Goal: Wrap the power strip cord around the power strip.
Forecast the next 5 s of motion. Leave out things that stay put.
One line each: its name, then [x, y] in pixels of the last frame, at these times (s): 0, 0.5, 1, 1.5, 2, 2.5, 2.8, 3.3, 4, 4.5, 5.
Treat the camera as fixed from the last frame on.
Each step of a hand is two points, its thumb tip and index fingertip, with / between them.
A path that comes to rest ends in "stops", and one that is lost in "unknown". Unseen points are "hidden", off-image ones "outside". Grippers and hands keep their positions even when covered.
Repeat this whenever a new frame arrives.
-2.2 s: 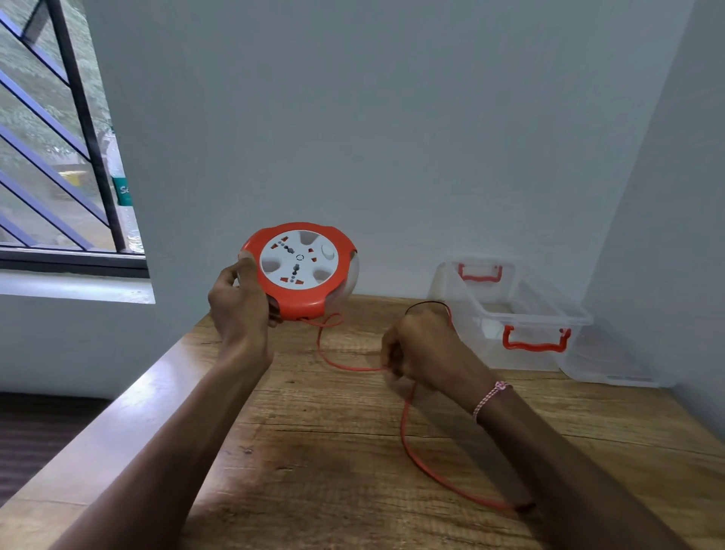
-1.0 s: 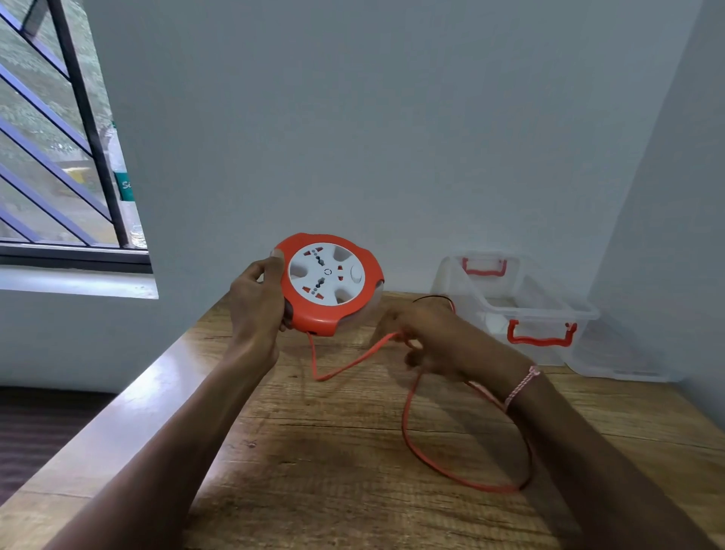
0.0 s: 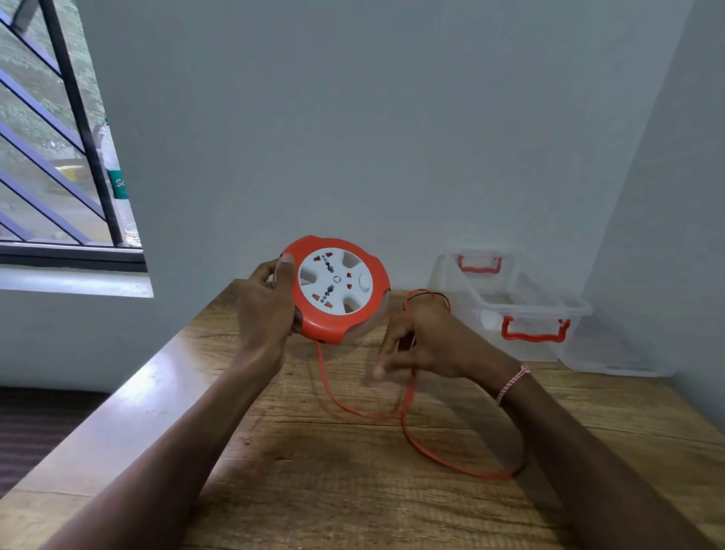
orange and white power strip reel with cord: [336, 286] [355, 295] [364, 301] [358, 295] [369, 297] [359, 291] [361, 294] [366, 295] [366, 291] [361, 287] [368, 294]
left hand: [283, 255]/[292, 265] [316, 256]/[316, 248] [330, 261]/[321, 247] [321, 257]/[315, 245] [331, 260]/[323, 246] [323, 256]/[319, 246] [330, 259]/[330, 252] [340, 266]/[329, 246] [326, 255]/[322, 245] [322, 255]/[317, 242] [328, 258]/[326, 250]
right hand: [375, 360]/[381, 355] [372, 323]/[350, 280] [349, 294]/[383, 276] [376, 324]/[351, 284] [351, 294]/[386, 271] [382, 315]/[353, 273] [383, 319]/[354, 278] [347, 297]/[383, 268] [364, 315]/[359, 268] [365, 309]/[366, 266] [392, 324]/[361, 285]

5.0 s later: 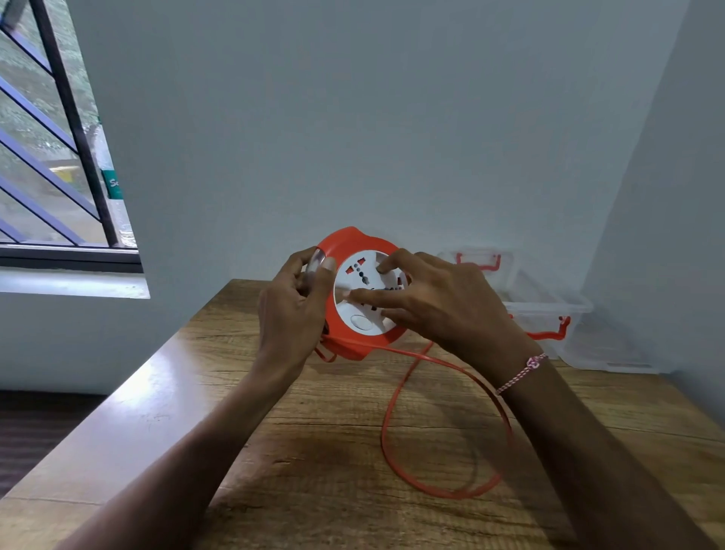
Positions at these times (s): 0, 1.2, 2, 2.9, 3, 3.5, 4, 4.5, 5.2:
orange and white power strip reel with cord: [366, 293] [344, 275] [309, 258] [354, 288] [356, 289] [364, 285] [358, 282] [366, 291] [359, 298]
left hand: [324, 257]/[322, 248] [294, 246]/[300, 252] [248, 238]/[265, 249] [311, 251]/[315, 250] [316, 253]/[316, 246] [321, 255]/[317, 237] [313, 252]/[313, 241] [325, 255]/[327, 248] [321, 259]/[326, 253]
right hand: [391, 322]/[359, 283] [359, 388]/[356, 389] [405, 330]/[421, 320] [383, 311]/[353, 267] [379, 314]/[350, 268] [344, 300]/[368, 254] [366, 307]/[358, 264] [352, 309]/[368, 259] [394, 326]/[352, 289]

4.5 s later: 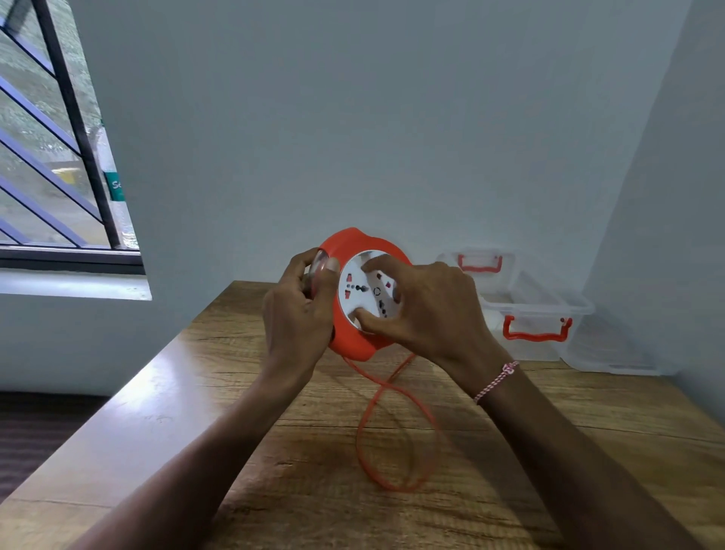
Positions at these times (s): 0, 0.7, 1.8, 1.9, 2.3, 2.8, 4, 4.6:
left hand: [327, 257]/[329, 250] [324, 260]/[328, 255] [335, 262]/[329, 249] [335, 261]/[328, 250] [332, 257]/[334, 283] [330, 257]/[337, 274] [327, 253]/[336, 257] [323, 250]/[333, 249]
right hand: [354, 311]/[370, 261] [396, 327]/[354, 291] [349, 290]/[386, 271] [351, 285]/[389, 276] [378, 324]/[350, 280] [355, 316]/[365, 267] [347, 311]/[365, 261] [373, 321]/[353, 278]

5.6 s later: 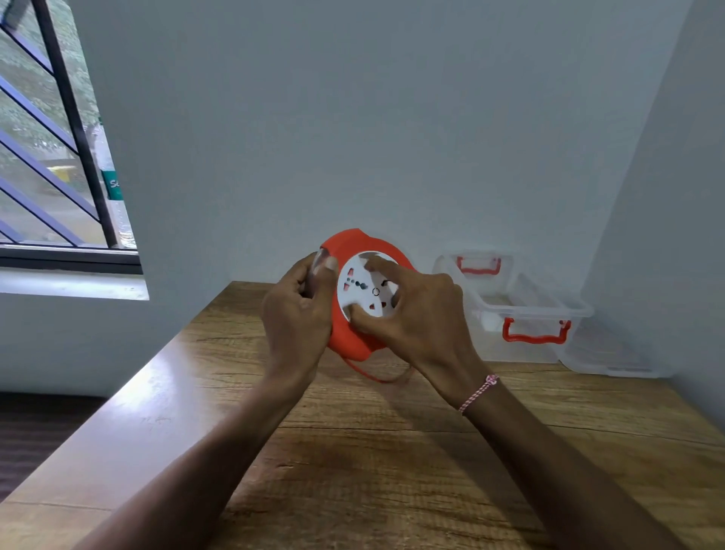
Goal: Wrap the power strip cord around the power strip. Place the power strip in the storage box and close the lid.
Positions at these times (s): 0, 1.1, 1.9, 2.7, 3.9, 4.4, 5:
orange and white power strip reel with cord: [368, 293] [364, 298] [365, 289] [365, 298] [350, 270] [359, 269] [360, 217]
left hand: [330, 256]/[342, 263] [329, 257]/[336, 244] [324, 251]/[331, 246] [329, 254]/[342, 247] [297, 260]/[304, 264] [321, 271]/[316, 267] [325, 216]/[313, 227]
right hand: [349, 301]/[371, 256] [363, 327]/[358, 273] [369, 291]/[384, 260] [368, 325]/[356, 276] [372, 288]/[371, 278] [381, 303]/[383, 287] [429, 228]/[424, 238]

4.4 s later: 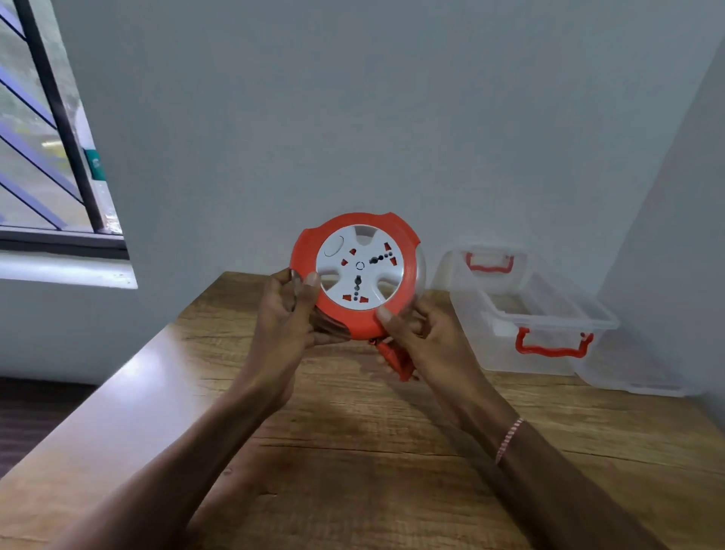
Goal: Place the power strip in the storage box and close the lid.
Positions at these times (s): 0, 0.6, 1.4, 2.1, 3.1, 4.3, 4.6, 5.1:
orange and white power strip reel with cord: [358, 271] [361, 209] [359, 130] [364, 138] [394, 245] [385, 316] stops
clear storage box with red latches: [523, 312] [523, 312] [484, 296] [401, 292] stops
left hand: [315, 273]/[311, 265] [321, 210]/[308, 221] [322, 120]/[312, 146] [325, 130]/[318, 150] [364, 229]/[350, 241] [349, 288]/[341, 284] [345, 257]/[338, 255] [574, 350]/[551, 306]
right hand: [382, 311]/[384, 291] [440, 228]/[432, 238] [465, 314]/[463, 304] [445, 196]/[421, 232] [441, 246]/[434, 251] [432, 307]/[429, 310] [468, 275]/[460, 276] [650, 359]/[646, 369]

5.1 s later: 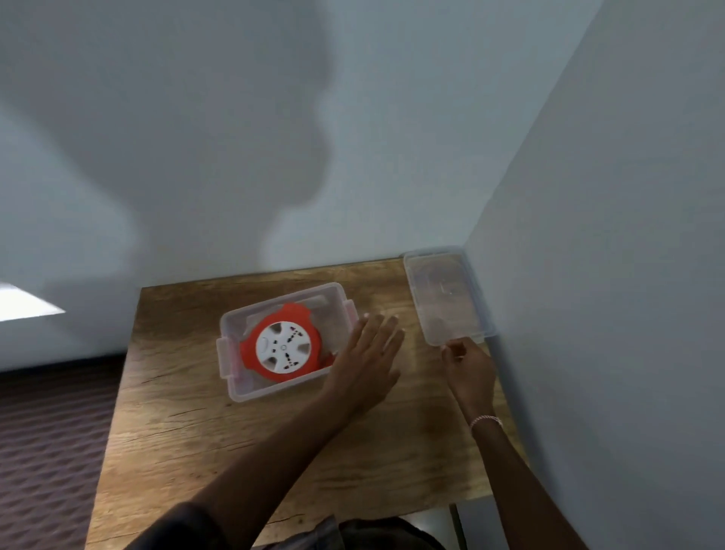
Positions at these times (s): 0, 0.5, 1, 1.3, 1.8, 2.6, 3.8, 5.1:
orange and white power strip reel with cord: [283, 346] [283, 346] [283, 346] [283, 346] [283, 346] [283, 346] [280, 332] [279, 285]
clear storage box with red latches: [289, 341] [289, 341] [289, 341] [289, 341] [289, 341] [294, 345] [289, 331] [285, 287]
clear plastic lid: [447, 297] [452, 298] [446, 291] [375, 297] [296, 333] [294, 340] [291, 323] [288, 278]
left hand: [403, 368]/[399, 327] [412, 374]/[405, 326] [387, 251]/[391, 264] [303, 265]/[319, 271] [229, 336]/[219, 332] [229, 350]/[238, 357] [237, 332]/[220, 317] [294, 343]/[265, 298]
right hand: [454, 350]/[452, 353] [467, 342]/[467, 348] [469, 345]/[477, 332] [440, 306]/[439, 292] [354, 316]/[360, 300] [346, 331]/[353, 318] [343, 324]/[352, 301] [295, 347]/[307, 295]

